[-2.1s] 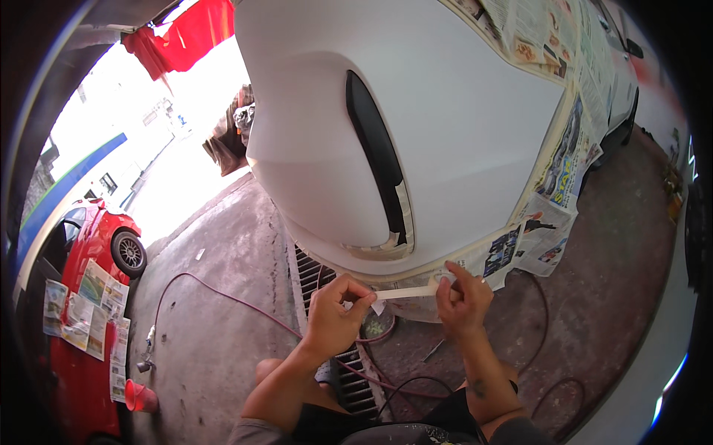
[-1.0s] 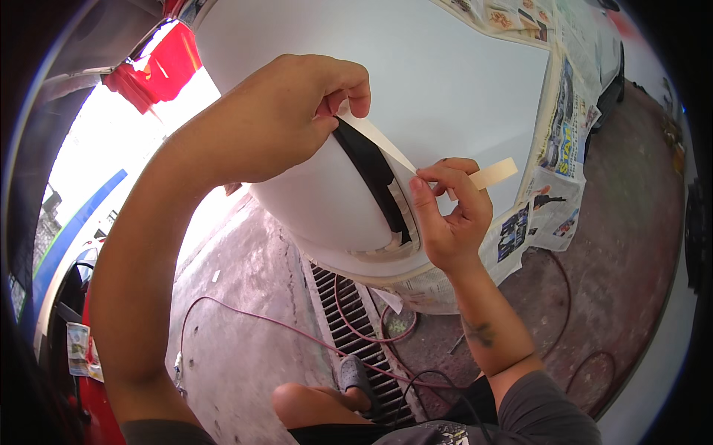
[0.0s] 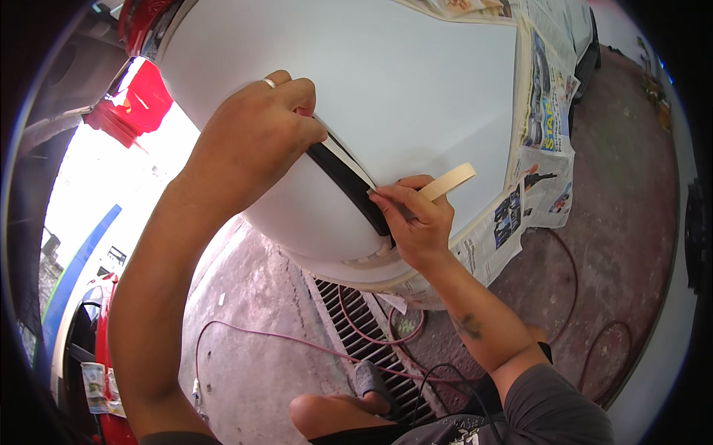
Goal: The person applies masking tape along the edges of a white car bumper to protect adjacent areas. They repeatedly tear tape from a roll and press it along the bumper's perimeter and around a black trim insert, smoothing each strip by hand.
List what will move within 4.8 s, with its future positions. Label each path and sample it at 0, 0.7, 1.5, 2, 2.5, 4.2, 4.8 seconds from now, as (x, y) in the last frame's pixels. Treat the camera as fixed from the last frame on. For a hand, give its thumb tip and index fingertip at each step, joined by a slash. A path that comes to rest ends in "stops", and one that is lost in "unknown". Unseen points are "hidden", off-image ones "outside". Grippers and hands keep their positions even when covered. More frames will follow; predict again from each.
masking tape roll: (447, 184) (446, 187) (448, 187) (445, 190) (442, 183) (434, 175) (489, 320)
left hand: (304, 134)/(309, 130) (313, 131)/(311, 125) (307, 127)/(303, 129) (301, 133)/(305, 126) (300, 126)/(303, 122) (302, 154)/(319, 143) (304, 166)/(316, 133)
right hand: (376, 198)/(379, 190) (375, 198)/(382, 194) (374, 196)/(383, 195) (373, 200)/(381, 199) (373, 194)/(379, 191) (370, 207)/(372, 200) (459, 328)/(463, 327)

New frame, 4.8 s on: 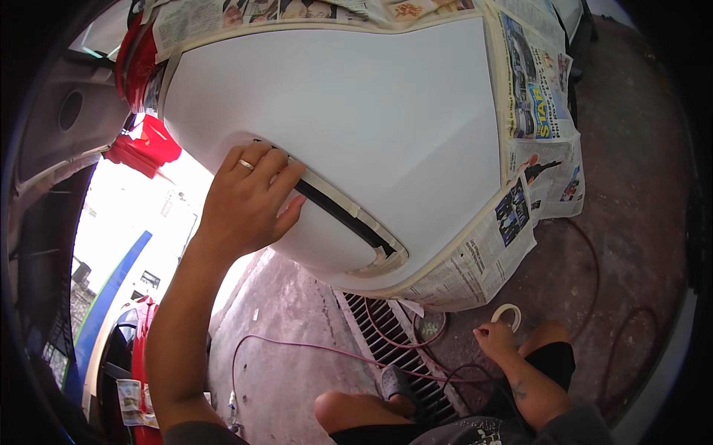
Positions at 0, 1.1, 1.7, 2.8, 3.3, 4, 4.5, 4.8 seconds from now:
masking tape roll: (506, 318) (512, 307) (514, 306) (510, 307) (465, 325) (475, 316) (379, 281) (362, 284)
left hand: (293, 195)/(296, 167) (309, 201)/(316, 182) (353, 223)/(353, 212) (352, 250)/(358, 212) (349, 248)/(348, 203) (328, 276)/(319, 267) (323, 297)/(304, 282) (338, 314)/(313, 289)
right hand: (476, 328)/(481, 327) (483, 317)/(488, 316) (485, 315)/(490, 314) (481, 316)/(486, 314) (457, 321)/(467, 303) (462, 332)/(471, 319) (367, 320)/(373, 305) (359, 322)/(354, 300)

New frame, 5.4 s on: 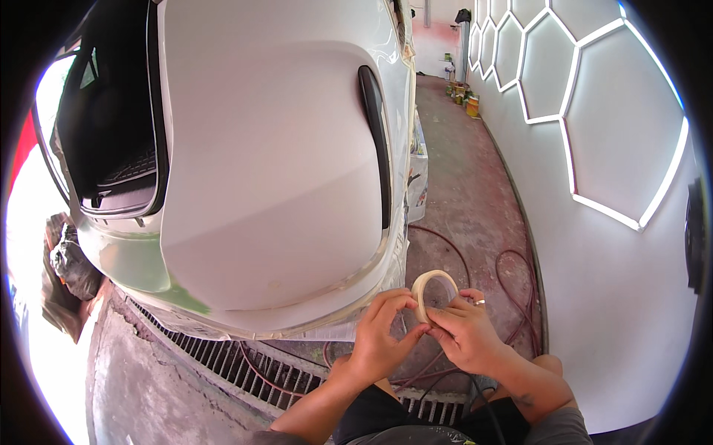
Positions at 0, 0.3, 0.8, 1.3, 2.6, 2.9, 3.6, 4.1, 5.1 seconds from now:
masking tape roll: (436, 296) (434, 326) (423, 346) (419, 336) (445, 231) (427, 245) (419, 245) (413, 244) (409, 257)
short masking tape strip: hidden hidden hidden hidden (417, 234) (401, 228) (402, 219) (378, 218) (370, 219)
left hand: (426, 329)/(414, 303) (425, 353)/(413, 331) (399, 351)/(399, 343) (390, 351)/(387, 345) (403, 200)/(419, 190) (380, 193)/(395, 190) (380, 193)/(395, 188) (369, 195)/(384, 192) (362, 196)/(373, 191)
right hand: (429, 330)/(427, 319) (428, 356)/(424, 347) (415, 374)/(413, 366) (413, 358)/(416, 342) (415, 226)/(410, 218) (392, 246)/(394, 232) (392, 242)/(383, 237) (375, 243)/(375, 240) (364, 249)/(374, 244)

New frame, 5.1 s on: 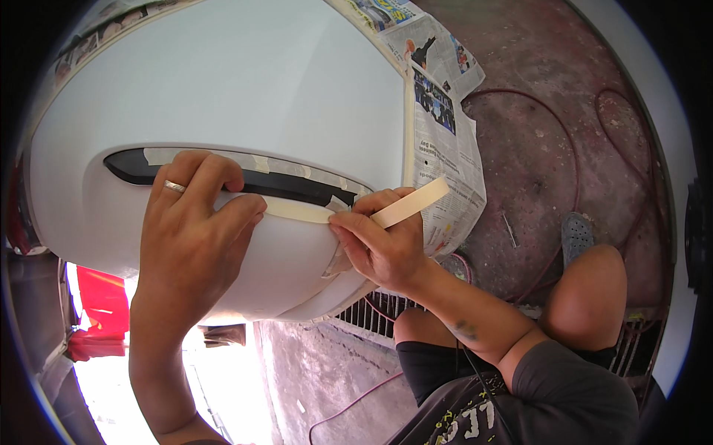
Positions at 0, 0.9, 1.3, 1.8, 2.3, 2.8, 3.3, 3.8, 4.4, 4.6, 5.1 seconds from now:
short masking tape strip: (296, 210) (295, 208) (294, 207) (294, 210) (294, 208) (294, 209) (293, 207) (293, 205) (286, 203) (275, 203) (295, 203)
left hand: (247, 214)/(246, 205) (243, 210)/(242, 206) (242, 213)/(239, 207) (241, 216)/(240, 210) (243, 215)/(240, 211) (244, 220)/(242, 212) (243, 216)/(240, 213) (243, 210)/(241, 205) (237, 215)/(242, 195) (225, 217)/(229, 190) (251, 213)/(252, 201)

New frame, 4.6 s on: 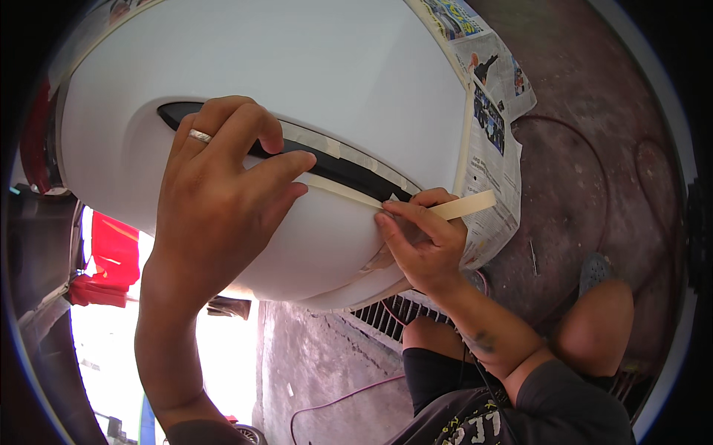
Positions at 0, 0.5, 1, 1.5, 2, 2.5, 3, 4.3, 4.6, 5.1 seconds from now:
masking tape roll: (461, 207) (464, 203) (466, 203) (480, 186) (489, 189) (464, 159) (379, 69) (488, 121) (495, 121) (480, 136)
short masking tape strip: (342, 190) (361, 193) (368, 191) (357, 183) (339, 186) stops
left hand: (282, 194)/(295, 167) (311, 195)/(316, 183) (314, 183)/(326, 168) (234, 164)/(235, 142) (329, 357)/(323, 352) (463, 350)/(461, 341) (459, 347)/(453, 336) stops
right hand: (381, 218)/(386, 209) (382, 214)/(387, 206) (387, 205)/(396, 201) (387, 199)/(419, 173) (399, 199)/(408, 177) (401, 183)/(344, 112) (346, 147)/(258, 44) (385, 170)/(429, 67) (406, 169)/(416, 73) (411, 180)/(409, 96)

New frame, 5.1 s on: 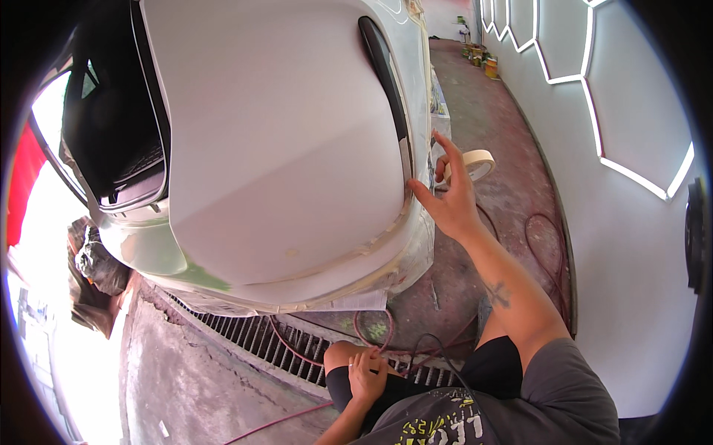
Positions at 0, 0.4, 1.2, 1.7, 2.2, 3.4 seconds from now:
masking tape roll: (471, 166) (474, 138) (483, 166) (454, 258) (430, 266) (446, 298)
left hand: (383, 361)/(376, 349) (383, 362)/(375, 349) (380, 363)/(373, 353) (377, 347)/(370, 346) (420, 297)/(408, 270) (428, 305)/(423, 298)
right hand: (412, 185)/(436, 132) (408, 162)/(432, 91) (413, 174)/(458, 124) (440, 259)/(461, 211) (435, 301)/(458, 229) (449, 333)/(438, 292)

